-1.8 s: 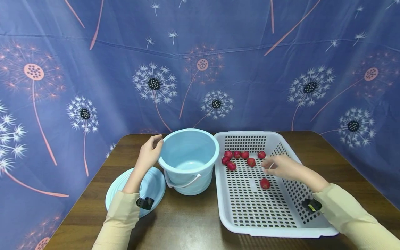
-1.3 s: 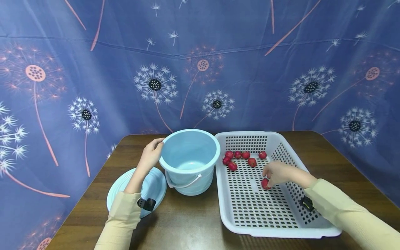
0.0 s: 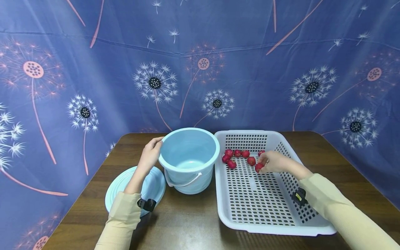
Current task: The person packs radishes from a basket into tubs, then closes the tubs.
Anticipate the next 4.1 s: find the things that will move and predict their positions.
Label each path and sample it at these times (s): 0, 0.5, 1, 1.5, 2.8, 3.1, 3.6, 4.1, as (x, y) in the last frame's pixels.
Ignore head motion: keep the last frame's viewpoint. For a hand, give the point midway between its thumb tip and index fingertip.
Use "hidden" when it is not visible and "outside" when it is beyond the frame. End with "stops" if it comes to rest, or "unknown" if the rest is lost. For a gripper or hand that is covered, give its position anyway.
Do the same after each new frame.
red radish: (259, 167) (254, 155) (254, 152) (253, 150) (235, 132) (226, 131) (209, 134) (196, 138)
right hand: (265, 171) (259, 157) (260, 154) (258, 152) (240, 134) (230, 133) (212, 135) (199, 140)

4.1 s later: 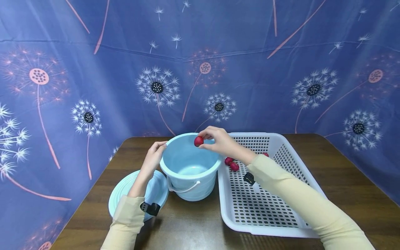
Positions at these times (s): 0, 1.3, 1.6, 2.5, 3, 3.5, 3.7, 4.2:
red radish: (199, 141) (187, 145) (187, 146) (180, 173) stops
right hand: (202, 143) (188, 148) (188, 149) (188, 145) (194, 140) (216, 137) (222, 138) (232, 147)

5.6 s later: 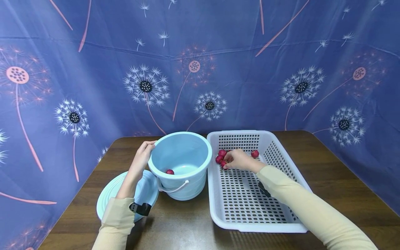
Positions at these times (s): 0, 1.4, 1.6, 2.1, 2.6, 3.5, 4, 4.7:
red radish: (224, 164) (224, 156) (224, 152) (222, 143) (216, 135) (195, 130) (181, 136) (174, 141)
right hand: (229, 166) (228, 159) (228, 155) (225, 144) (220, 135) (198, 131) (183, 137) (176, 143)

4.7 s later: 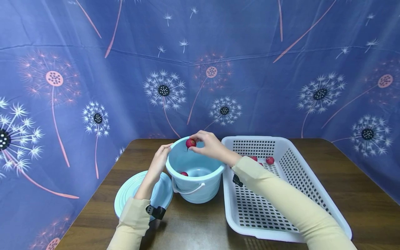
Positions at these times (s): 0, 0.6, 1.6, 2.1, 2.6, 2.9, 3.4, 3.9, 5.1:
red radish: (191, 144) (191, 148) (211, 172) stops
right hand: (192, 145) (192, 150) (190, 150) (190, 149) (197, 146) (208, 141) (228, 139) (245, 144) (262, 156)

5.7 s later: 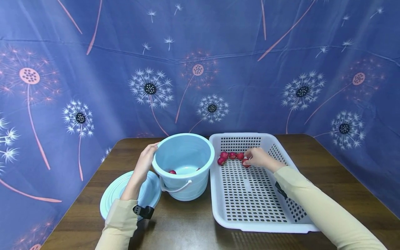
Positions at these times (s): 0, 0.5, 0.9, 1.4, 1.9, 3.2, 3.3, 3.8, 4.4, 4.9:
red radish: (246, 163) (246, 163) (246, 162) (246, 158) (246, 152) (236, 136) (233, 135) (222, 133) (205, 133) (192, 138)
right hand: (249, 161) (249, 165) (249, 166) (249, 161) (250, 154) (240, 138) (238, 137) (226, 134) (207, 134) (195, 140)

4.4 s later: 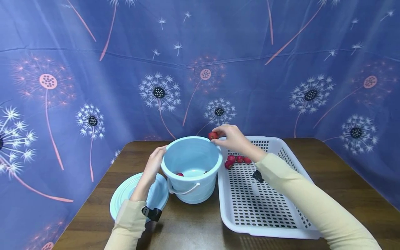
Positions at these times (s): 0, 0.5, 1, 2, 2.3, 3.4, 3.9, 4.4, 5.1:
red radish: (213, 136) (200, 140) (192, 146) (185, 154) (186, 164) (199, 170) stops
right hand: (215, 137) (202, 142) (193, 149) (187, 157) (188, 156) (188, 150) (202, 144) (214, 141) (227, 151)

